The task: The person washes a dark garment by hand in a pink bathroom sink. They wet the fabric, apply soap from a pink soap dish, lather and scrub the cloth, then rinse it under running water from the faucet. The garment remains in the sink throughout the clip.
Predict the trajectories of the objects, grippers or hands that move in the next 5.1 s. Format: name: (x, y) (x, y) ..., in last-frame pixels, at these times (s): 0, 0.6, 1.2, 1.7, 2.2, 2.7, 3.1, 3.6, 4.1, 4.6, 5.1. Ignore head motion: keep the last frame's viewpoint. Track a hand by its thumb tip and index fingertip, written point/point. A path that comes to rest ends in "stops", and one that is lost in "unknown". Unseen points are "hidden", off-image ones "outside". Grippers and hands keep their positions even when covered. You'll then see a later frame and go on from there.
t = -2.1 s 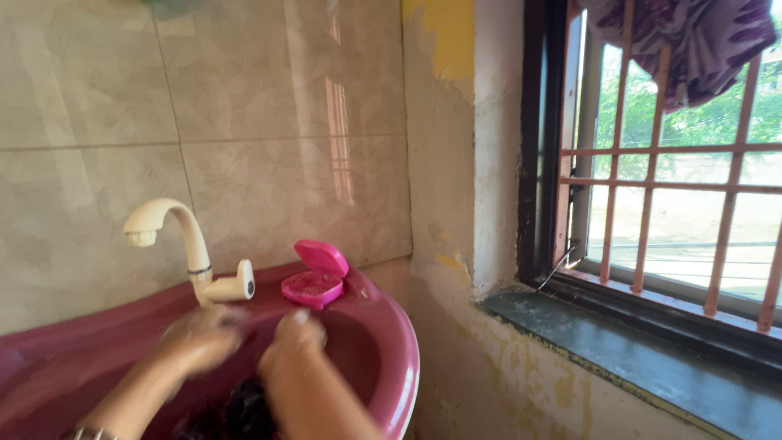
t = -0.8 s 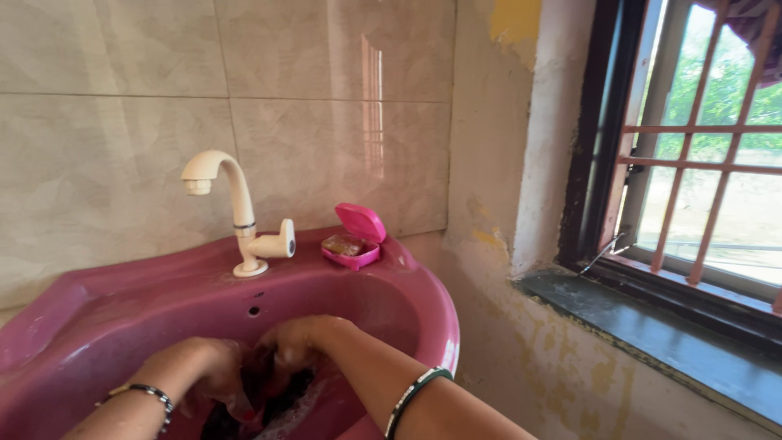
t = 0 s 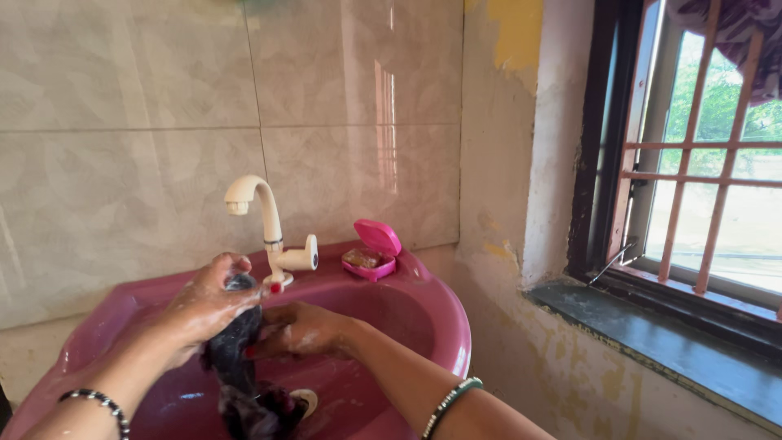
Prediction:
dark maroon and black cloth: (241, 361) (239, 316) (193, 366) (150, 351) (207, 343) (211, 322) (163, 335) (143, 372) (85, 393) (25, 431) (140, 381)
left hand: (265, 290)/(255, 274) (197, 276)/(190, 270) (114, 328)/(104, 303) (99, 322)/(92, 304) (107, 310)/(94, 305) (101, 322)/(92, 309) (101, 313)/(86, 298) (113, 298)/(74, 274) (44, 397)/(65, 378) (35, 370)/(74, 339) (126, 311)/(133, 290)
right hand: (255, 357)/(243, 331) (247, 253)/(250, 242) (118, 323)/(144, 295) (111, 335)/(110, 320) (179, 301)/(194, 268) (167, 303)/(162, 269) (126, 312)/(103, 281) (93, 353)/(98, 329) outside/(49, 434) (92, 432)/(86, 339) (189, 303)/(187, 297)

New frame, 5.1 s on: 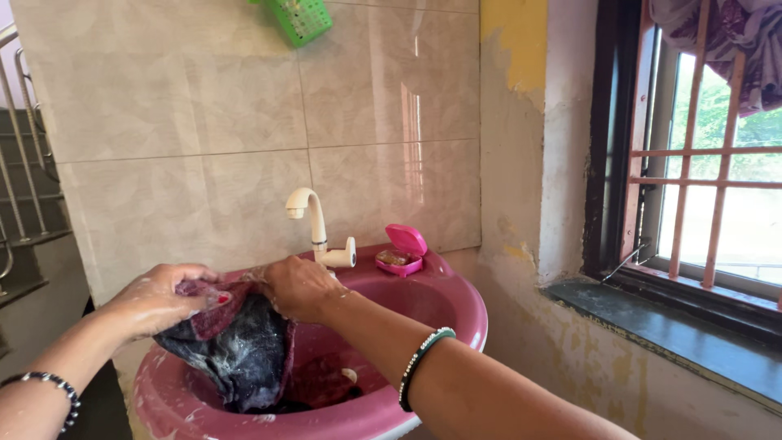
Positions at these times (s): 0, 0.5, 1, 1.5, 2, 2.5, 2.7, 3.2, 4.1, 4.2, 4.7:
dark maroon and black cloth: (238, 342) (231, 380) (239, 376) (227, 354) (231, 350) (220, 368) (219, 365) (226, 336) (239, 335) (235, 338) (230, 328)
left hand: (219, 296)/(220, 282) (142, 354)/(122, 358) (186, 311)/(186, 318) (200, 299)/(197, 287) (187, 317)/(187, 291) (179, 337)/(168, 319) (183, 341)/(180, 312) (204, 303)/(198, 285) (203, 296)/(207, 279) (197, 294)/(188, 276) (195, 292)/(189, 288)
right hand: (266, 289)/(262, 286) (257, 326)/(261, 326) (139, 407)/(170, 358) (178, 332)/(188, 306) (195, 326)/(198, 307) (190, 343)/(182, 316) (196, 335)/(191, 319) (214, 308)/(207, 281) (212, 305)/(219, 294) (200, 307)/(202, 287) (193, 303)/(198, 277)

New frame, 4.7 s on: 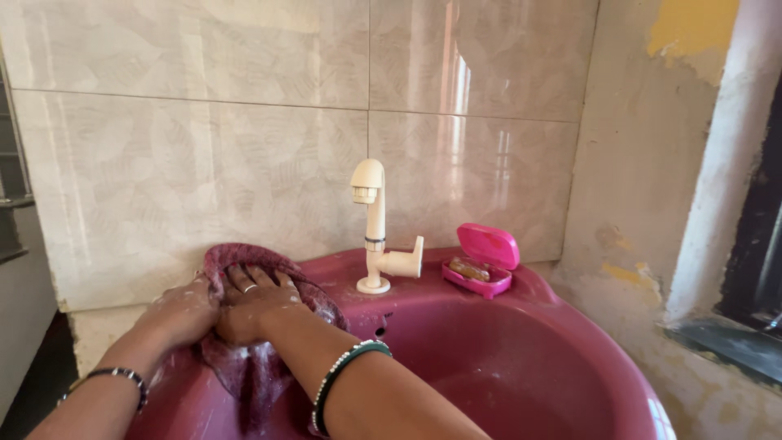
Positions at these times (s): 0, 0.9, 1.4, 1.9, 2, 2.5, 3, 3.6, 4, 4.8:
dark maroon and black cloth: (254, 348) outside outside outside outside outside outside outside outside (514, 403)
left hand: (211, 294)/(204, 285) outside (340, 379)/(326, 399) outside (311, 437)/outside (277, 411)/(246, 394) (224, 375)/(233, 361) (234, 374)/(263, 397) outside/(420, 422) (604, 372)/(557, 316)
right hand: (209, 316)/(218, 275) outside outside/(320, 425) outside/(382, 439) outside outside/(365, 428) outside outside outside (611, 406)/(548, 319)

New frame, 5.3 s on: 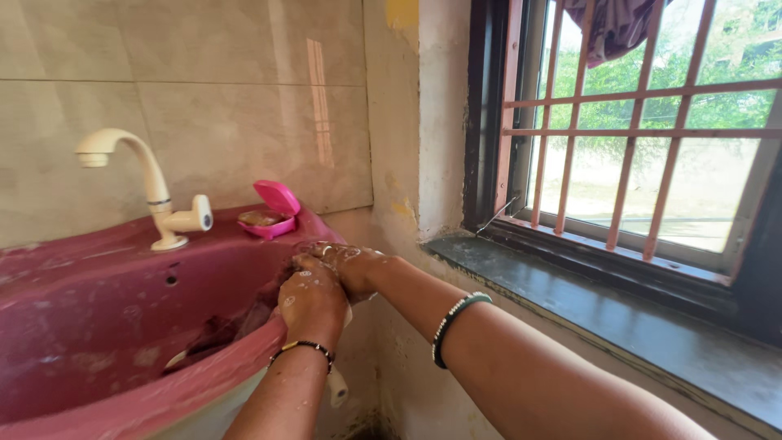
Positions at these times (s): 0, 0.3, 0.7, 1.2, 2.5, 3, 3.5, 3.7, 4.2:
dark maroon and black cloth: (250, 318) (294, 339) (59, 439) (3, 375) (127, 326) (92, 286) (123, 306) (159, 300) (170, 293)
left hand: (329, 292)/(297, 256) (273, 312)/(269, 306) outside/(86, 387) outside (34, 339)/(58, 271) (54, 308)/(37, 259) (28, 280)/(28, 256) (58, 292)/(49, 266) (121, 271)/(122, 256)
right hand: (335, 309)/(296, 258) (308, 357)/(292, 308) outside/(107, 411) (15, 409)/(35, 403) (120, 335)/(97, 277) (37, 304)/(91, 267) (81, 287)/(67, 264) (127, 275)/(145, 258) (130, 255)/(178, 233)

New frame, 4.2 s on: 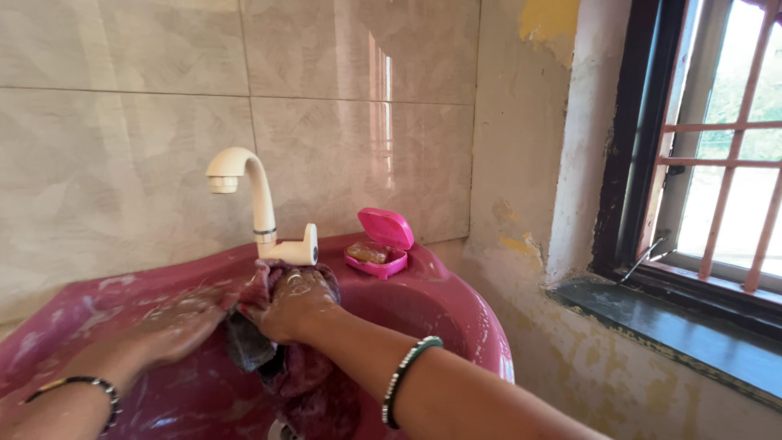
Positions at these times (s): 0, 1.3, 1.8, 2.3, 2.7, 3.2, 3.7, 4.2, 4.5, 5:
dark maroon and black cloth: (279, 348) (262, 343) (292, 329) (282, 302) (281, 302) (271, 304) (277, 316) (272, 317) (279, 304) (286, 303)
cream swivel faucet spout: (243, 160) (243, 160) (243, 160) (243, 160) (243, 160) (218, 156) (226, 160) stops
left hand: (214, 312)/(210, 293) (231, 296)/(235, 276) (264, 272)/(252, 257) (257, 272)/(242, 244) (258, 280)/(247, 241) (256, 260)/(248, 242) (251, 286)/(255, 257) (251, 256)/(238, 243) (262, 247)/(251, 236) (276, 267)/(263, 240)
right hand: (241, 304)/(283, 274) (261, 325)/(269, 321) (265, 310)/(288, 291) (292, 274)/(292, 235) (266, 267)/(288, 240) (275, 274)/(276, 261) (286, 256)/(290, 243) (284, 279)/(278, 264) (286, 268)/(290, 252) (284, 252)/(296, 238)

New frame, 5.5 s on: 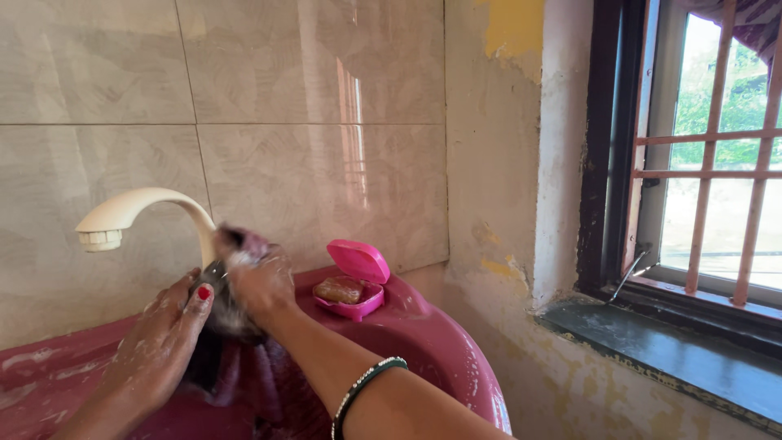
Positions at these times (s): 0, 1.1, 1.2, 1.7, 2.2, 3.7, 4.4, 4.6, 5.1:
dark maroon and black cloth: (238, 348) (235, 351) (226, 344) (196, 328) (175, 328) (188, 329) (184, 332) (185, 331) (167, 314)
cream swivel faucet spout: (154, 196) (154, 196) (133, 181) (114, 192) (81, 195) hidden hidden hidden hidden
left hand: (204, 292)/(194, 272) (183, 295)/(186, 279) (184, 288)/(183, 264) (134, 268)/(127, 232) (60, 256)/(40, 222) (74, 262)/(68, 255) (60, 273)/(42, 271) (56, 278)/(21, 267) (33, 270)/outside
right hand: (216, 237)/(224, 237) (213, 285)/(233, 266) (197, 267)/(220, 248) (155, 190)/(154, 147) (114, 215)/(123, 183) (88, 218)/(80, 208) (66, 247)/(117, 238) (67, 274)/(36, 250) (39, 255)/(80, 258)

